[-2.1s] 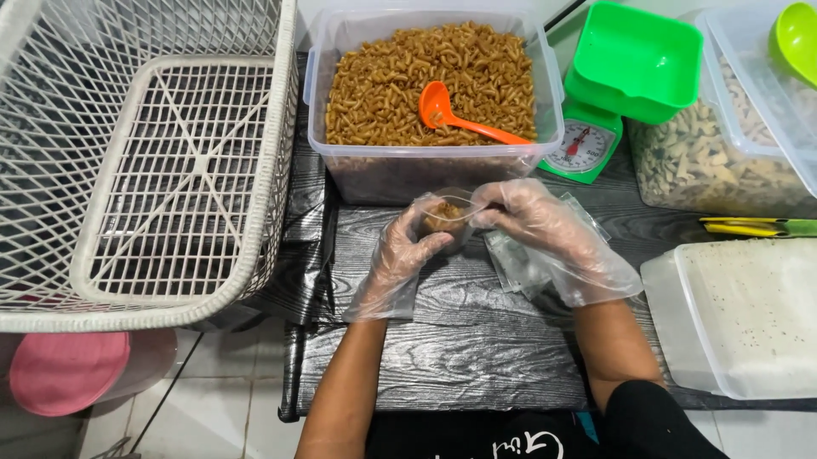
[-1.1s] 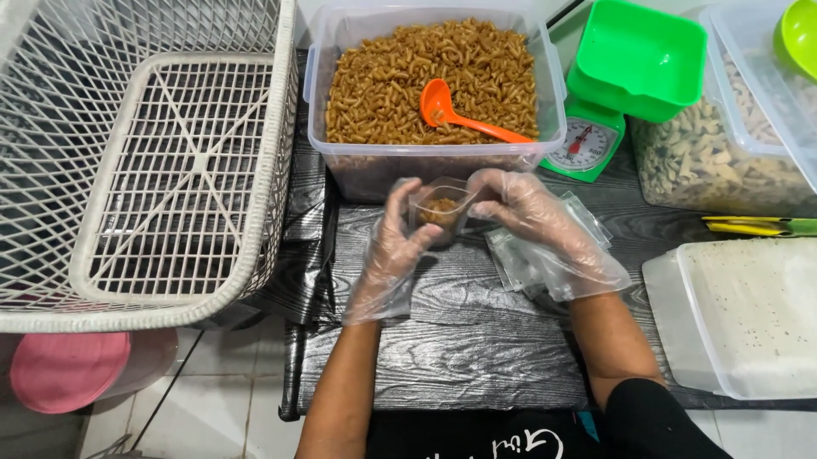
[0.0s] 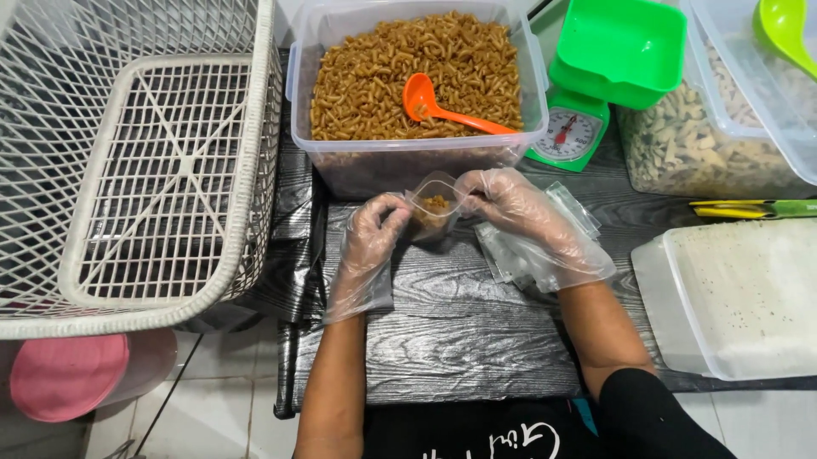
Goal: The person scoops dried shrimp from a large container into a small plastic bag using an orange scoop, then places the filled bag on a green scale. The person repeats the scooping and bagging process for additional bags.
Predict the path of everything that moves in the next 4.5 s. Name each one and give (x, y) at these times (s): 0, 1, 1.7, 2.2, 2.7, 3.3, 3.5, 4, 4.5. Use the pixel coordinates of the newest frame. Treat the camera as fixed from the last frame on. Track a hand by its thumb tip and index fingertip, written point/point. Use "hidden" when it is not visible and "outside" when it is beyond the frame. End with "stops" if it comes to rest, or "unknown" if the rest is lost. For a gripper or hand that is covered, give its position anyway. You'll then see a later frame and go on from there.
small clear plastic bag of dried shrimp: (433, 210) (461, 212) (451, 211) stops
green kitchen scale with tray: (600, 79) (600, 79) (607, 73) (612, 72) (614, 101) (609, 123) (608, 127) (607, 128) (613, 133)
left hand: (409, 211)/(408, 209) (438, 205)/(438, 206) (425, 209)/(426, 208) stops
right hand: (454, 204)/(455, 203) (498, 206)/(497, 203) (562, 110)/(571, 110) (584, 107)/(612, 113) (524, 117)/(604, 125) (524, 153)/(586, 149) (525, 153)/(587, 150) (526, 155)/(583, 157) (533, 159)/(596, 156)

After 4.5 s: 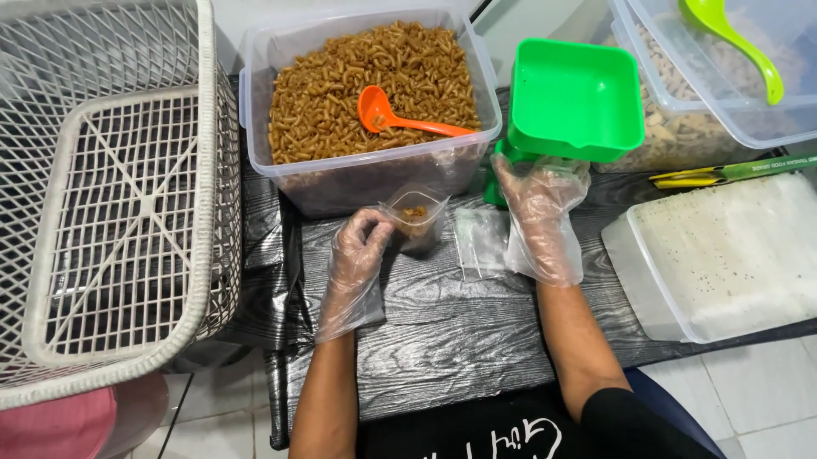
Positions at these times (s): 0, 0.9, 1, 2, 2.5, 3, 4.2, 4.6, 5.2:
small clear plastic bag of dried shrimp: (416, 219) (417, 220) (417, 220) (435, 209) (599, 59) (579, 66) stops
left hand: (393, 222)/(390, 221) (397, 227)/(391, 219) (397, 228)/(390, 219) (414, 201)/(414, 202) (585, 22)/(579, 32) (563, 36)/(551, 45) (426, 241)/(429, 221) stops
right hand: (495, 161)/(554, 151) (556, 159)/(573, 151) (538, 154)/(563, 131) (469, 203)/(461, 198) (676, 25)/(667, 40) (650, 40)/(643, 35) (412, 256)/(416, 251) (411, 246)/(418, 246) (412, 247)/(417, 246)

